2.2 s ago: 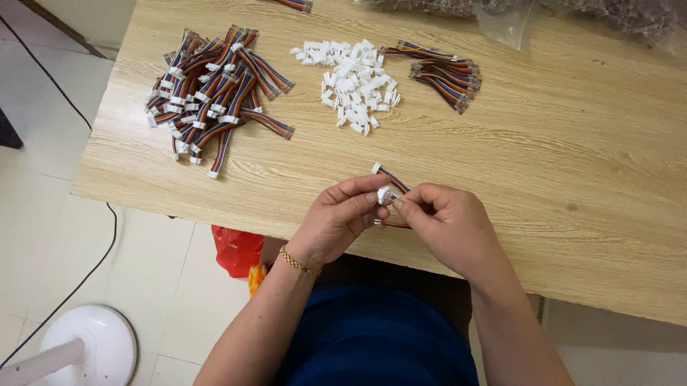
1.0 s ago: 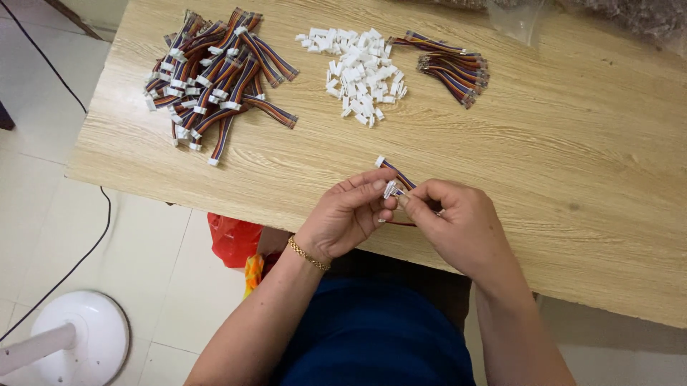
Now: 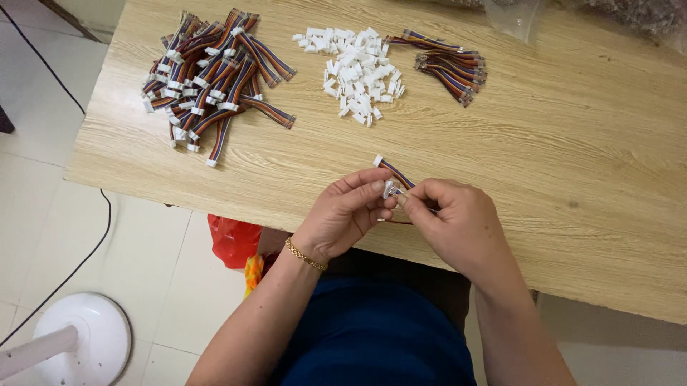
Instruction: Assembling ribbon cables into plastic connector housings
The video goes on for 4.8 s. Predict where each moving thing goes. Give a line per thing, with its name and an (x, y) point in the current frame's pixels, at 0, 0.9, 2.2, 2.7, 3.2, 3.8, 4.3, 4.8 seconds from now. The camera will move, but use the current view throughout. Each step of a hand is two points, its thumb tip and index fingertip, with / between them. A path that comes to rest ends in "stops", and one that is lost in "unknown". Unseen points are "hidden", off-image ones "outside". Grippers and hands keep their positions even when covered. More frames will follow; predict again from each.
left hand: (380, 185)/(390, 172) (382, 190)/(390, 178) (393, 190)/(397, 177) (394, 186)/(398, 174) (388, 183)/(391, 172) (393, 184)/(395, 173) stops
right hand: (406, 201)/(406, 208) (409, 201)/(406, 210) (413, 192)/(415, 204) (413, 189)/(410, 198) (412, 185)/(408, 190) (416, 182)/(414, 189) (416, 186)/(415, 192) (410, 194)/(410, 200)

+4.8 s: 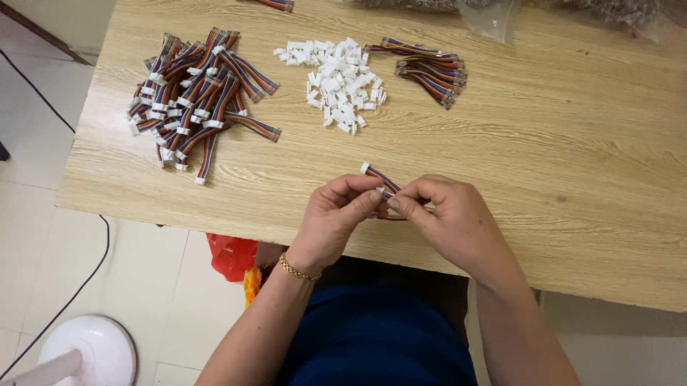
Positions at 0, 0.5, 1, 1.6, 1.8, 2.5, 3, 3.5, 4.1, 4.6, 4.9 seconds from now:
multicolored ribbon cable: (401, 202) (402, 203) (398, 200) (398, 201) (400, 201) (405, 175) (393, 153) (396, 159) (400, 165) (406, 176) (405, 177)
white plastic connector housing: (381, 192) (382, 195) (377, 192) (376, 192) (379, 194) (377, 164) (358, 126) (361, 137) (372, 147) (379, 160) (379, 166)
left hand: (380, 194)/(383, 180) (382, 198)/(384, 183) (376, 195)/(380, 182) (372, 193)/(378, 182) (377, 195)/(382, 183) (374, 166)/(378, 155) (400, 179)/(400, 166) (388, 169)/(389, 176) (378, 168)/(381, 172) (393, 175)/(394, 178) (390, 179)/(390, 181)
right hand: (393, 201)/(394, 207) (394, 199)/(398, 208) (394, 196)/(391, 206) (395, 199)/(392, 205) (393, 196)/(394, 209) (395, 180)/(390, 180) (409, 171)/(401, 174) (415, 180)/(411, 176) (423, 180)/(429, 151) (404, 186)/(402, 193) (399, 191)/(401, 194)

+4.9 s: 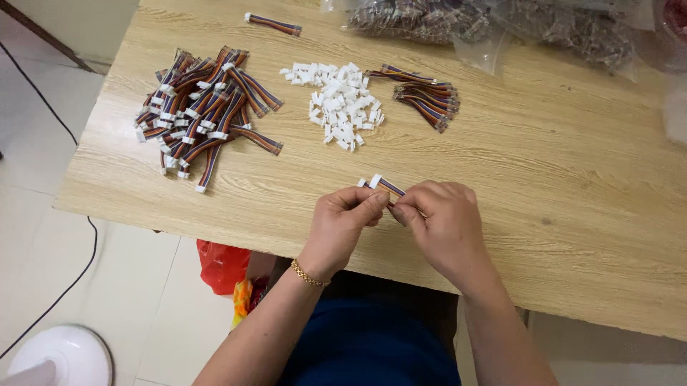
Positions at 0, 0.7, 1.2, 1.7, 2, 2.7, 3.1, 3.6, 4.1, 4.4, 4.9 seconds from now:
multicolored ribbon cable: (400, 193) (405, 201) (408, 200) (409, 209) (407, 208) (406, 209) stops
white plastic connector housing: (376, 181) (378, 186) (383, 187) (382, 199) (381, 201) (381, 204) stops
left hand: (386, 194)/(385, 197) (384, 196)/(382, 197) (387, 198)/(388, 196) (379, 192)/(384, 192) (376, 193)/(385, 193) (376, 194)/(386, 190) (376, 196)/(387, 192) stops
right hand: (394, 205)/(396, 209) (394, 210)/(396, 214) (392, 204)/(396, 207) (392, 213)/(397, 218) (395, 218)/(403, 226) (398, 216)/(407, 225) stops

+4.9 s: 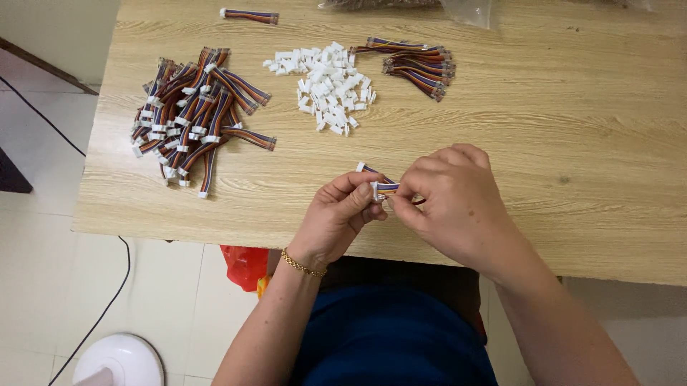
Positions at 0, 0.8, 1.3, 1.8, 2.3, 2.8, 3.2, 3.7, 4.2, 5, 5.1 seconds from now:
multicolored ribbon cable: (400, 191) (398, 189) (399, 187) (401, 184) (401, 183) (400, 180) (390, 163) stops
white plastic connector housing: (375, 191) (374, 190) (374, 185) (375, 182) (377, 182) (376, 180) (368, 160) (357, 159) stops
multicolored ribbon cable: (396, 45) (396, 45) (396, 45) (396, 45) (396, 45) (396, 45) (396, 45) (396, 45) (384, 44) (420, 108) (421, 115)
left hand: (369, 184)/(382, 178) (370, 185)/(379, 178) (373, 183)/(377, 173) (374, 180)/(379, 169) (376, 182)/(379, 171) (377, 180)/(381, 171) (366, 159)/(369, 150) (347, 153)/(349, 144) (345, 156)/(350, 146) (418, 124)/(414, 95) (415, 131)/(421, 114)
right hand: (396, 201)/(410, 208) (393, 201)/(407, 210) (390, 195)/(400, 203) (393, 191)/(398, 196) (389, 189)/(395, 193) (387, 186)/(394, 194) (408, 151)/(408, 142) (390, 50)/(381, 41) (358, 47)/(359, 47) (432, 112)/(425, 107) (436, 116)/(428, 114)

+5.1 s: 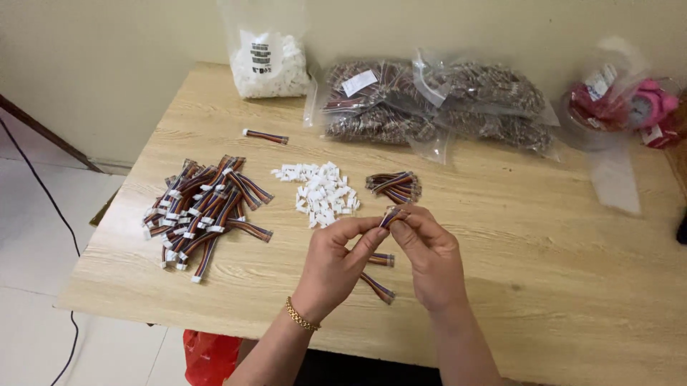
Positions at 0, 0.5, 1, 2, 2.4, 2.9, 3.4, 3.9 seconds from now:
multicolored ribbon cable: (388, 219) (386, 237) (391, 247) (381, 247) (381, 252) (385, 256) (377, 253) (380, 257)
left hand: (382, 231)/(387, 220) (383, 245)/(390, 249) (378, 255)/(382, 250) (384, 260)/(386, 238) (388, 262)/(392, 261) (381, 272)/(385, 273) (373, 270)/(386, 252) (376, 270)/(384, 270)
right hand: (398, 221)/(393, 219) (392, 232)/(389, 235) (412, 229)/(408, 237) (391, 239)/(386, 246) (391, 245)/(389, 254) (398, 242)/(396, 245) (389, 238)/(387, 242) (392, 240)/(393, 245)

